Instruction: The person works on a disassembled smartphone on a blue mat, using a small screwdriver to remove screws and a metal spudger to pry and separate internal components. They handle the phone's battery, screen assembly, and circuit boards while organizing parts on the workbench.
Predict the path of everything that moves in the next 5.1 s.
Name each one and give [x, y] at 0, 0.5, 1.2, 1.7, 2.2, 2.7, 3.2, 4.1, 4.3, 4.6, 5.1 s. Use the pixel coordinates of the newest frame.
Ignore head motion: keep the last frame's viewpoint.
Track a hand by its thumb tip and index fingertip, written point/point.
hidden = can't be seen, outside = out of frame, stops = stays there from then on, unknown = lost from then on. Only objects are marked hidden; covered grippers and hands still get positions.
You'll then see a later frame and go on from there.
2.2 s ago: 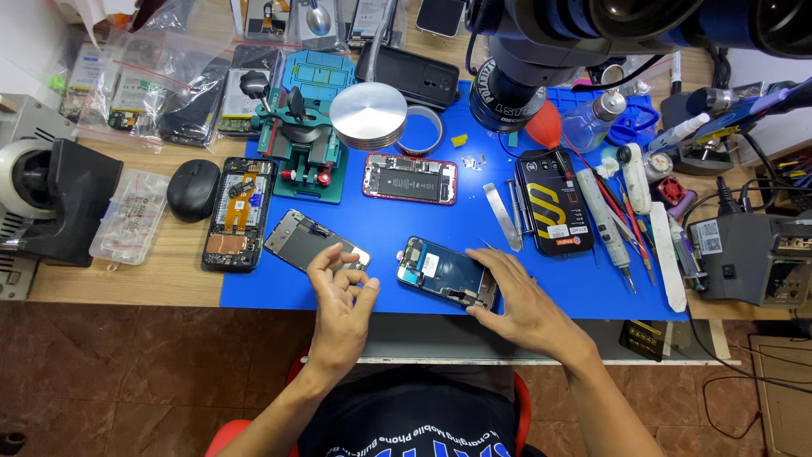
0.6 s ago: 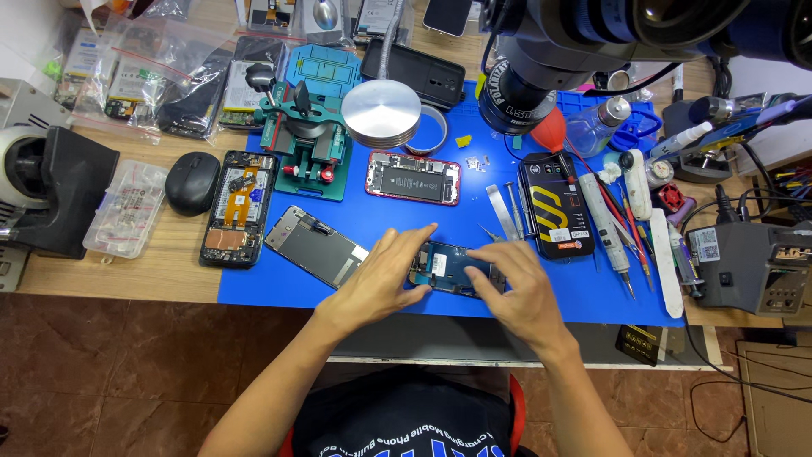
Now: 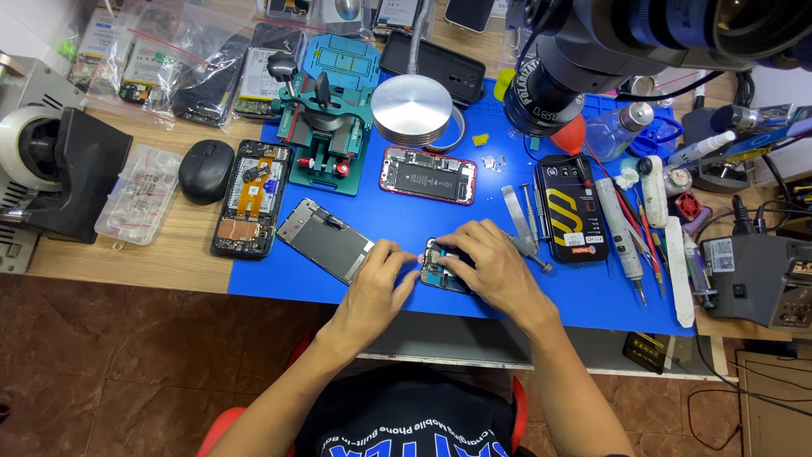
small gray screwdriver: [528, 253] [528, 253] [528, 253] [528, 253] [528, 253] [528, 253] [528, 253] [547, 254] [566, 255] [576, 254] [576, 245]
left hand: [417, 271]/[415, 262] [414, 268]/[416, 261] [408, 274]/[426, 260] [411, 277]/[428, 262] [413, 277]/[430, 261] [415, 275]/[432, 259] [415, 276]/[432, 260] [494, 196]/[488, 191] [489, 199]/[483, 192] [490, 192]/[488, 188] [486, 189]/[485, 199]
right hand: [442, 258]/[441, 242] [435, 259]/[434, 242] [447, 249]/[440, 244] [455, 257]/[439, 247] [454, 258]/[437, 249] [455, 258]/[437, 247] [455, 258]/[437, 247] [532, 257]/[539, 252] [543, 256]/[551, 254] [548, 255]/[558, 251] [550, 246]/[553, 240]

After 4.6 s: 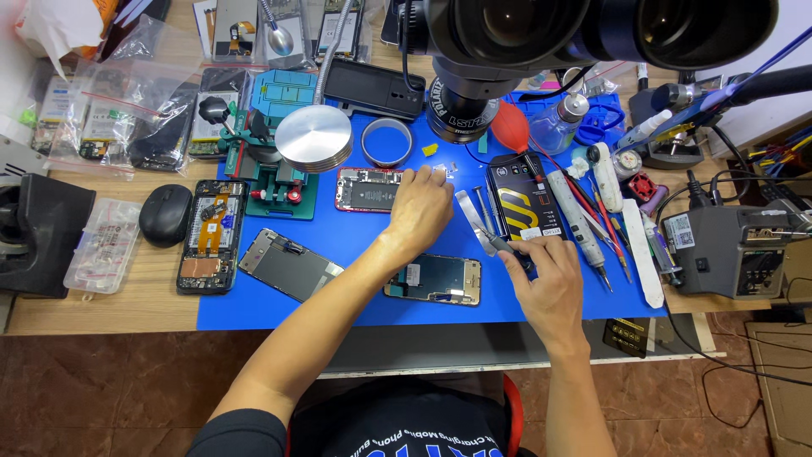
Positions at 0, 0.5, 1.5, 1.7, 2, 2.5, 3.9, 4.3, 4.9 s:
small gray screwdriver: [507, 250] [502, 242] [440, 244] [441, 246] [448, 233] [440, 224] [400, 240] [400, 240] [394, 242]
left hand: [446, 198]/[444, 195] [432, 197]/[434, 206] [397, 227]/[405, 230] [397, 228]/[404, 232] [399, 238]/[404, 240] [397, 249]/[399, 242] [395, 285]/[394, 267] stops
right hand: [501, 253]/[511, 248] [497, 245]/[501, 238] [442, 251]/[440, 236] [436, 255]/[437, 242] [444, 236]/[445, 222] [434, 232]/[471, 198] [403, 247]/[414, 221] [403, 251]/[412, 227] [399, 249]/[393, 233]

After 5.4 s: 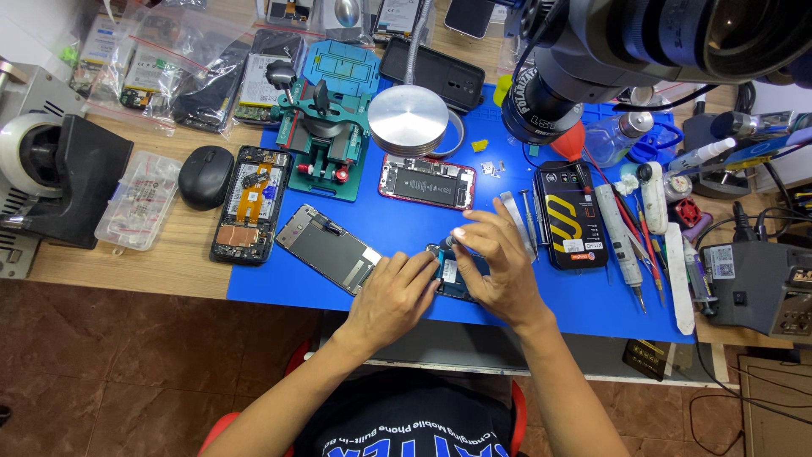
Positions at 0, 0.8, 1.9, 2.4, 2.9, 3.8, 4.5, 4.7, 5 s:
small gray screwdriver: [450, 240] [515, 226] [513, 240] [503, 240] [460, 236] [448, 237] [456, 239] [455, 238] [462, 237]
left hand: [437, 280]/[438, 262] [421, 257]/[435, 231] [433, 252]/[449, 225] [434, 283]/[444, 243] [430, 277]/[439, 235] stops
right hand: [453, 248]/[453, 235] [515, 236]/[539, 212] [510, 247]/[534, 226] [500, 247]/[510, 215] [464, 247]/[474, 211] [453, 249]/[449, 225] [451, 241]/[450, 223] [452, 243]/[449, 218] [456, 242]/[459, 220]

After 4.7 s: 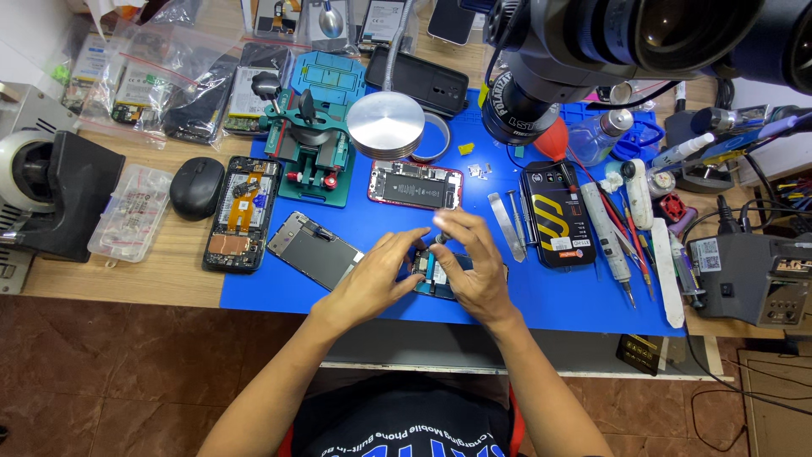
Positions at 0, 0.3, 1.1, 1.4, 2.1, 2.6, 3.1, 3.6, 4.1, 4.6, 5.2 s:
small gray screwdriver: [441, 237] [448, 236] [505, 228] [522, 231] [575, 242] [558, 259] [529, 267] [530, 266] [529, 264] [532, 253] [532, 253]
small earpiece speaker flex module: hidden hidden hidden hidden hidden hidden [420, 267] [419, 266] [410, 254] [391, 241] [399, 238]
left hand: [419, 279]/[426, 232] [420, 278]/[428, 233] [449, 249]/[448, 242] [472, 240]/[466, 240] [465, 208]/[466, 206] [431, 266]/[439, 247] [419, 284]/[432, 256] [420, 281]/[434, 254] [411, 268]/[423, 233] [388, 254]/[405, 226] [399, 243]/[414, 219]
right hand: [439, 243]/[435, 218] [443, 242]/[444, 220] [507, 231]/[526, 205] [530, 231]/[550, 210] [583, 243]/[605, 230] [557, 257]/[572, 264] [525, 269]/[532, 271] [527, 269]/[531, 269] [528, 269]/[531, 267] [476, 311]/[484, 260] [476, 312]/[484, 261]

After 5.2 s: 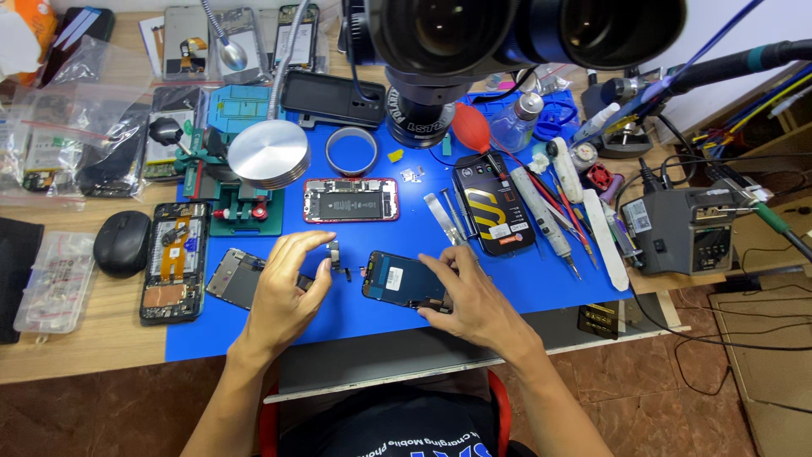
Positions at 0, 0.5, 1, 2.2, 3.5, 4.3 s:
phone screen assembly with teal film: [407, 283] [403, 260] [395, 285] [386, 281] [381, 285] [389, 288]
left hand: [327, 261]/[336, 235] [387, 261]/[374, 225] [389, 251]/[397, 239] [381, 250]/[390, 234] [373, 252]/[386, 244] [384, 252]/[399, 241]
right hand: [424, 313]/[422, 261] [400, 306]/[428, 241] [424, 251]/[417, 231] [450, 224]/[432, 246] [421, 242]/[408, 265] [433, 242]/[418, 263]

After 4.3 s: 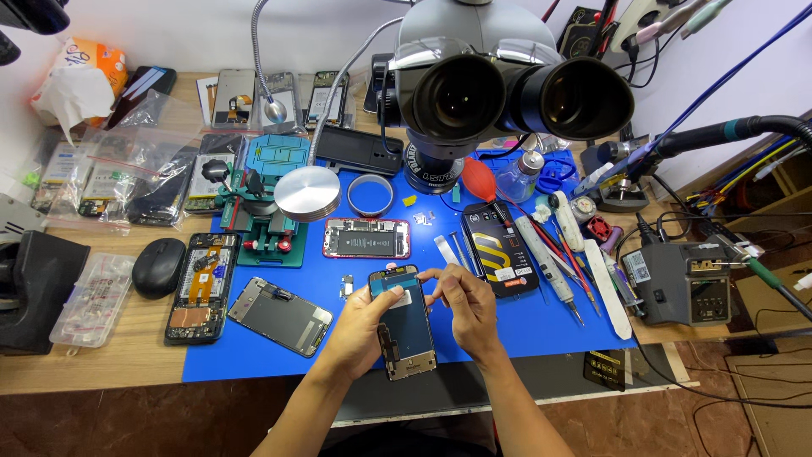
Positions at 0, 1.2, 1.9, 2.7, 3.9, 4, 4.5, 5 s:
phone screen assembly with teal film: [402, 321] [406, 314] [401, 315] [400, 322] [389, 336] [388, 336] [382, 335] [383, 330]
thin black pry tool with brush end: hidden [584, 283] [589, 280] [559, 267] [485, 324] [482, 323] [474, 327] [458, 315]
left hand: [401, 285]/[414, 277] [406, 280]/[419, 271] [400, 279]/[413, 271] [400, 288]/[416, 279] [391, 289]/[414, 292] [390, 289]/[412, 293] [385, 289]/[405, 291] [387, 291]/[396, 286]
right hand: [446, 278]/[432, 298] [576, 278]/[571, 268] [592, 276]/[594, 276] [599, 257]/[584, 257] [441, 304]/[435, 294] [439, 304]/[433, 295] [435, 300]/[425, 283] [411, 289]/[402, 289]

